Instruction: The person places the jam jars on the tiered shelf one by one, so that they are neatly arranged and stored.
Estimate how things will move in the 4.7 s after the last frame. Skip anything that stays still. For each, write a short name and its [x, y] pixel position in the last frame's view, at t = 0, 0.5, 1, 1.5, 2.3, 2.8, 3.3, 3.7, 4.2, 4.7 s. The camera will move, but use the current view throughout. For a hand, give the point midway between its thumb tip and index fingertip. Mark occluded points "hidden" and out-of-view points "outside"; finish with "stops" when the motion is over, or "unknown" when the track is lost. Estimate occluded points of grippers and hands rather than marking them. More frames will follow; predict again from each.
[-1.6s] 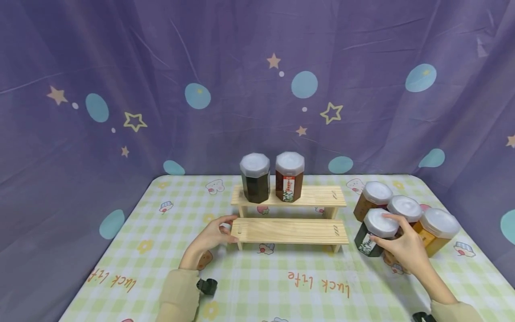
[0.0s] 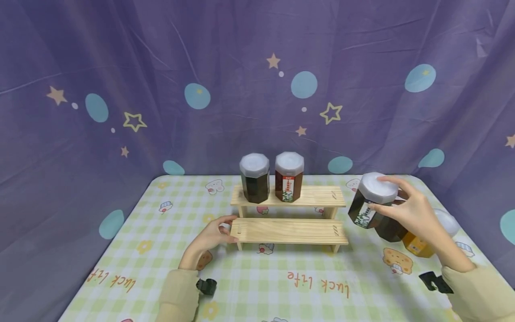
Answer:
dark jam jar with white and green label: [372, 200] [358, 191] [343, 184] [332, 182] [321, 178] stops
right hand: [369, 193] [354, 183] [339, 176] [327, 173] [317, 169] [313, 169] [314, 168] [315, 168] [321, 171] [337, 179]

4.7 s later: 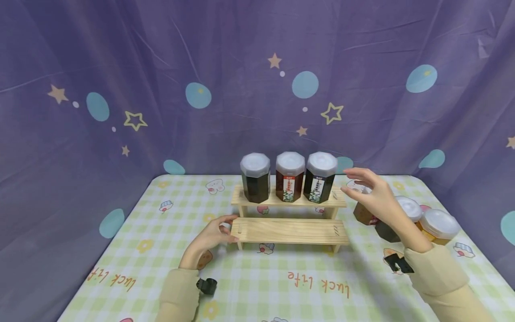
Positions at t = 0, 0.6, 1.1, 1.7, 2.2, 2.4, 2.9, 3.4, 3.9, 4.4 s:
right hand: [338, 179] [361, 202] [383, 214] [407, 217] [421, 218] [424, 219] [432, 222] [434, 225] [433, 228] [431, 228]

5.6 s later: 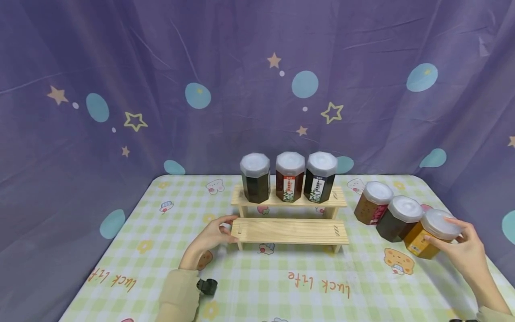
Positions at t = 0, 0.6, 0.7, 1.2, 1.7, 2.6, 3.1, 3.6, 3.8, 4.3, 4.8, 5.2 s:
yellow jam jar: [432, 233] [431, 241] [430, 241] [427, 238] [410, 232] [357, 218] [331, 214] [312, 212] [305, 214] [289, 215] [275, 216] [267, 216]
right hand: [431, 227] [429, 234] [430, 234] [425, 232] [409, 225] [355, 214] [329, 211] [309, 209] [301, 210] [284, 210] [270, 212] [261, 213]

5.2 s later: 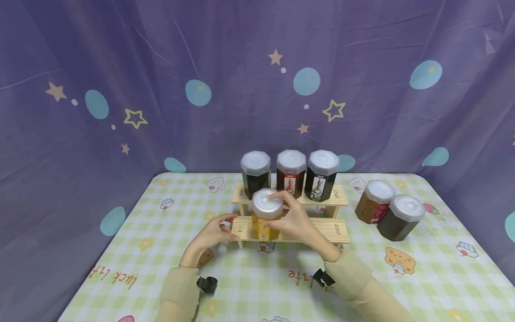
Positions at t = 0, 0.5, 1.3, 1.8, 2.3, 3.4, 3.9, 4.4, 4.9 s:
yellow jam jar: [267, 215] [258, 215] stops
right hand: [261, 212] [252, 212] [249, 212] [247, 212] [248, 212] [282, 212] [311, 210] [335, 208] [351, 209]

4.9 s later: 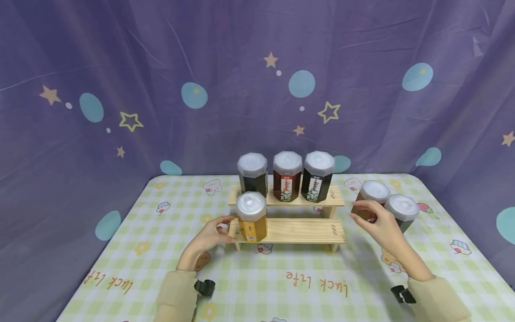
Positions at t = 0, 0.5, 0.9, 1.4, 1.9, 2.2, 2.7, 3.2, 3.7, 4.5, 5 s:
right hand: [347, 209] [366, 209] [376, 207] [387, 205] [391, 206] [392, 206] [392, 206] [391, 207] [391, 208] stops

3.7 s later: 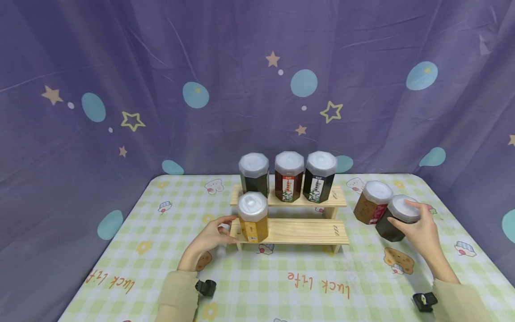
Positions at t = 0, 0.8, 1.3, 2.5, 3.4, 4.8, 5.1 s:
dark jam jar with pink-red label: [398, 218] [399, 220] [399, 220] [374, 221] [343, 217] [304, 217] [299, 217]
right hand: [394, 209] [393, 210] [394, 213] [371, 215] [337, 211] [296, 212] [290, 212]

